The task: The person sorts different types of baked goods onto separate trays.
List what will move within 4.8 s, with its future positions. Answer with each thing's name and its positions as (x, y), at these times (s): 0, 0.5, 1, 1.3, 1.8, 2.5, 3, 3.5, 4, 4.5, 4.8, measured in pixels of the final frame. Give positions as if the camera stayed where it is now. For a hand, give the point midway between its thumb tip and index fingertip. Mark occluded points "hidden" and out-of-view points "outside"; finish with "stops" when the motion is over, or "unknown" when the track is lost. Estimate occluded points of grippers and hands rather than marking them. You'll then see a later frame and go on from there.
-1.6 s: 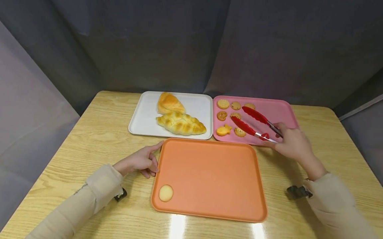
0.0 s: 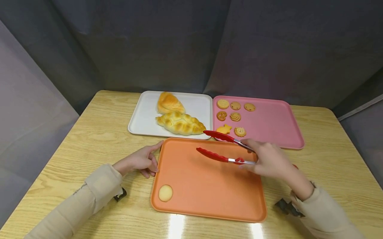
red kitchen tongs: (238, 152) (229, 162) (222, 169) (217, 173) (211, 178) (203, 182) (199, 185) (200, 183) (206, 180) (215, 176) (221, 174)
plain pale round cookie: (165, 193) (165, 193) (165, 193) (165, 193) (165, 193) (165, 193) (165, 193) (166, 190) (169, 185) (177, 178) (183, 175)
right hand: (244, 155) (235, 162) (229, 169) (223, 173) (217, 178) (210, 182) (207, 184) (207, 183) (212, 180) (220, 176) (226, 174)

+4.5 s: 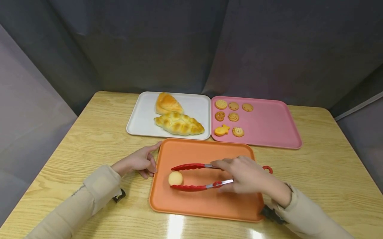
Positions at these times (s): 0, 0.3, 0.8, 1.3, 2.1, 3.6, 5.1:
red kitchen tongs: (213, 176) (220, 174) (231, 169) (242, 163) (259, 153) (275, 130) (298, 160)
plain pale round cookie: (175, 179) (182, 175) (192, 166) (204, 155) (222, 139) (250, 117) (249, 119)
right hand: (218, 176) (225, 174) (236, 170) (248, 165) (264, 156) (282, 135) (303, 165)

